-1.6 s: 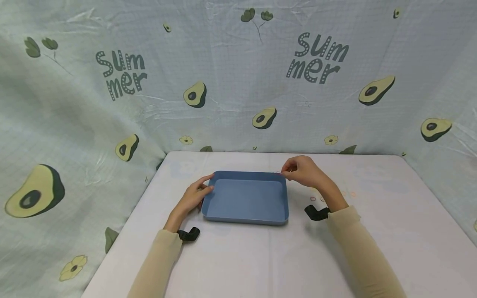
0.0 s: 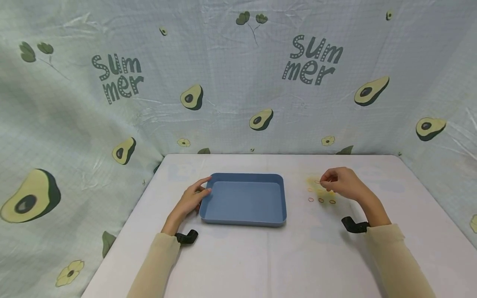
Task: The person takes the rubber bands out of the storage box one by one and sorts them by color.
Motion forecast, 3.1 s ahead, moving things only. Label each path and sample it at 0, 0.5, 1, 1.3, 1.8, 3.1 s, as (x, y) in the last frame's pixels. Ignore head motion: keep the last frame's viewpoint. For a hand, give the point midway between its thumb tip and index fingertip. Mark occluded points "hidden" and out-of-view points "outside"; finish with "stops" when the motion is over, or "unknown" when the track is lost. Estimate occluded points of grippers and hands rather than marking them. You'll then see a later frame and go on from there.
small thin rubber band: (317, 182) (329, 186) (339, 191) (341, 198) (342, 203) (342, 202)
right hand: (318, 184) (329, 187) (338, 193) (341, 200) stops

